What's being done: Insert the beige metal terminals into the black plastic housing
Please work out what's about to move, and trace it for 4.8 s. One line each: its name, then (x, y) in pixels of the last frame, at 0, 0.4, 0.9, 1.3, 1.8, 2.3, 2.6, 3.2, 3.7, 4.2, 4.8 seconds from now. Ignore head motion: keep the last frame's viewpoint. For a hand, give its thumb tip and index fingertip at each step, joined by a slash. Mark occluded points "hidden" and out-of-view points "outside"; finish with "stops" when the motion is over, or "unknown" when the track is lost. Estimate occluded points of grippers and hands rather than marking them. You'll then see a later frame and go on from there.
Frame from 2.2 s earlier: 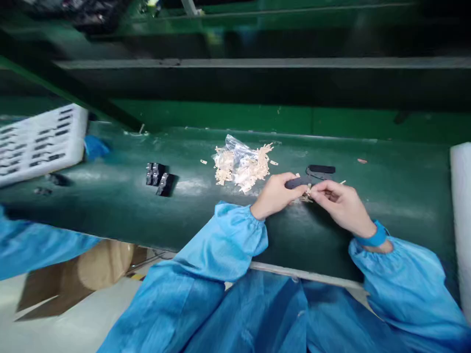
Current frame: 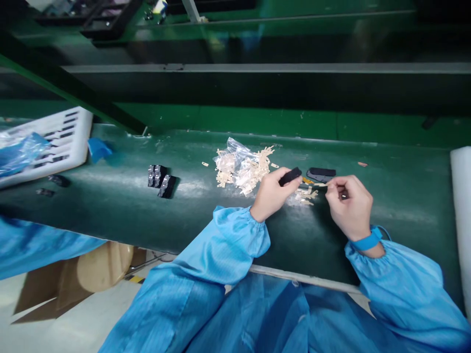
black plastic housing: (290, 176) (298, 182) (301, 179) (314, 186) (314, 187) (314, 187) (314, 187) (314, 187) (314, 187) (313, 187) (308, 187)
left hand: (303, 178)/(296, 183) (307, 187)/(301, 179) (308, 189)/(304, 177) (312, 193)/(316, 187) (312, 194)/(316, 189) (312, 194)/(317, 189) (311, 194)/(316, 189) (313, 195)/(317, 190) (313, 195)/(316, 190) (318, 196)/(312, 192) (312, 187)/(307, 187)
right hand: (331, 186)/(327, 189) (315, 189)/(314, 193) (319, 187)/(324, 189) (316, 192)/(321, 194) (316, 192)/(322, 194) (317, 192)/(322, 194) (316, 192)/(321, 194) (317, 192)/(321, 196) (317, 192)/(322, 197) (318, 192)/(320, 197) (327, 188)/(328, 189)

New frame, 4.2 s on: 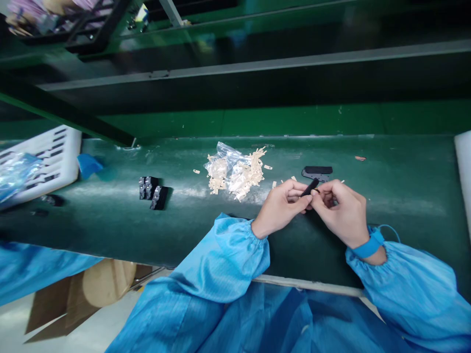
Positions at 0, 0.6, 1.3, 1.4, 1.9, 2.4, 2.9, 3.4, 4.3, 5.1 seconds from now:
black plastic housing: (309, 188) (304, 189) (305, 191) (306, 191) (308, 191) (309, 192) (310, 192) (311, 192) (308, 201) (310, 202)
left hand: (314, 198)/(309, 193) (308, 188)/(303, 188) (306, 196)/(299, 194) (306, 196)/(299, 195) (309, 198)/(302, 196) (308, 197)/(312, 188) (313, 192)/(307, 187) (314, 195)/(305, 191) (313, 197)/(307, 195) (315, 199)/(312, 198)
right hand: (314, 193)/(318, 199) (323, 188)/(324, 189) (315, 194)/(316, 197) (315, 194)/(317, 197) (315, 193)/(319, 198) (316, 192)/(320, 194) (326, 185)/(328, 189) (317, 190)/(323, 193) (315, 199)/(317, 201) (328, 190)/(329, 194)

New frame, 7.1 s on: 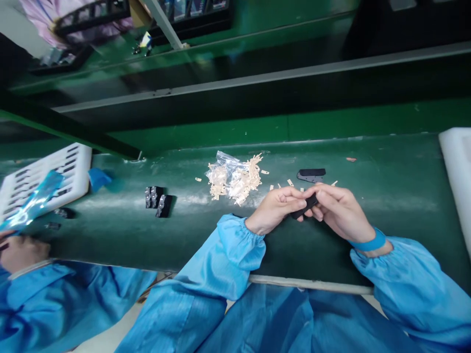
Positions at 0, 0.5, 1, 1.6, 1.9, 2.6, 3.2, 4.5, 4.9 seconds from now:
black plastic housing: (305, 206) (294, 202) (296, 200) (368, 131) stops
black plastic housing: (312, 172) (312, 172) (312, 172) (312, 172) (317, 175) (299, 185) (299, 187) (294, 186) (286, 184)
small black flex cable with gold contacts: hidden hidden hidden hidden hidden (334, 189) (334, 188) (329, 187) (305, 193)
left hand: (310, 204)/(307, 202) (311, 197)/(310, 196) (308, 194)/(308, 193) (300, 185)/(308, 187) (297, 186)/(306, 186) (301, 190)/(296, 189) (298, 191)/(296, 191) (293, 190)/(298, 173) (304, 192)/(302, 199)
right hand: (317, 191)/(306, 197) (310, 195)/(306, 188) (307, 194)/(302, 186) (330, 167)/(333, 160) (324, 173)/(326, 172) (336, 192)/(341, 190) (333, 192)/(341, 190) (336, 184)/(335, 184) (310, 197)/(303, 194)

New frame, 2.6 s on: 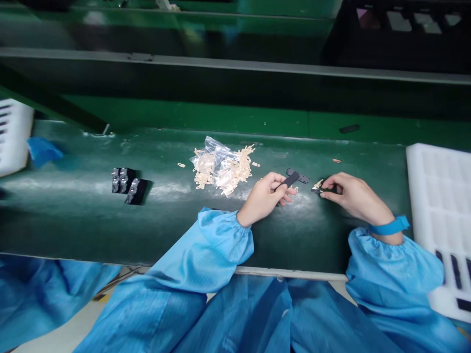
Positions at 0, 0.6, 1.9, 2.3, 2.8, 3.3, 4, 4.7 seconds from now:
black plastic housing: (289, 180) (290, 183) (284, 181) (277, 178) (275, 174) (270, 171) (274, 175) (274, 173)
small black flex cable with gold contacts: (319, 187) (319, 186) (316, 185) (293, 189) (291, 193) (291, 191) stops
left hand: (290, 185)/(285, 185) (287, 186)/(285, 186) (282, 185)/(288, 169) (293, 187)/(290, 194) (289, 185)/(285, 193) (288, 186)/(286, 185) (281, 187)/(284, 190) (288, 186)/(287, 190)
right hand: (320, 190)/(324, 189) (318, 190)/(325, 189) (323, 182)/(321, 182) (297, 193)/(291, 190) (291, 191)/(296, 192) (293, 192)/(294, 193) (298, 191)/(296, 193) (302, 187)/(301, 185)

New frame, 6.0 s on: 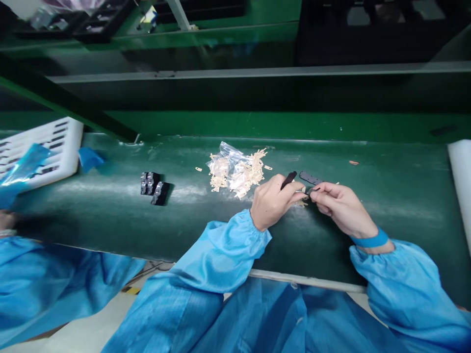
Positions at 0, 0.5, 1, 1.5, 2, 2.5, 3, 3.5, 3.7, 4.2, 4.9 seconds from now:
black plastic housing: (288, 179) (304, 189) (308, 188) (307, 189) (307, 190) (309, 190) (311, 189) (304, 186) (301, 185) (303, 193) (307, 193)
small black flex cable with gold contacts: (309, 191) (318, 188) hidden hidden hidden hidden hidden hidden hidden hidden hidden
left hand: (304, 196)/(299, 186) (301, 196)/(305, 190) (306, 197)/(313, 193) (303, 197)/(314, 193) (304, 197)/(312, 194) (309, 199)/(315, 194) (312, 199)/(315, 192) (310, 192)/(304, 190) (302, 187)/(300, 188) (307, 196)/(303, 191) (307, 198)/(305, 191)
right hand: (310, 193)/(314, 198) (310, 192)/(317, 192) (312, 194)/(317, 194) (311, 195)/(316, 194) (312, 195)/(316, 196) (313, 194)/(320, 198) (315, 193)/(321, 197) (316, 192)/(322, 187) (314, 191)/(316, 185) (312, 192)/(311, 194) (313, 194)/(315, 196)

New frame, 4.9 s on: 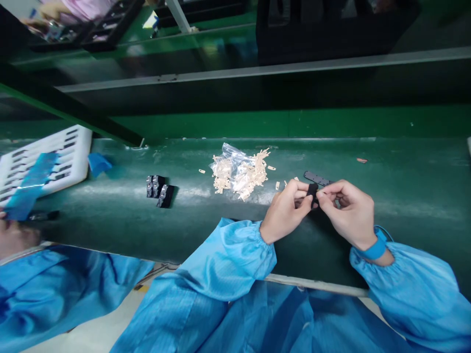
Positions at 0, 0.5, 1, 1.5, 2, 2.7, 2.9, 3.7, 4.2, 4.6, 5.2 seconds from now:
black plastic housing: (312, 193) (312, 193) (312, 193) (312, 194) (313, 196) (315, 201) (313, 203) (314, 203) (316, 208) stops
left hand: (313, 198)/(311, 191) (312, 199)/(314, 191) (308, 199)/(311, 191) (318, 195)/(307, 192) (316, 197)/(310, 195) (320, 201)/(311, 198) (319, 202)/(311, 201) (318, 202)/(311, 202) (322, 208)/(314, 207) (320, 207)/(313, 205) (318, 205)/(310, 204)
right hand: (318, 194)/(320, 196) (319, 195)/(322, 196) (320, 193)/(324, 185) (318, 191)/(323, 193) (319, 190)/(325, 193) (323, 199)/(322, 199) (319, 200)/(320, 201) (332, 190)/(333, 194) (341, 179)/(341, 184) (325, 203)/(315, 196) (333, 190)/(313, 200)

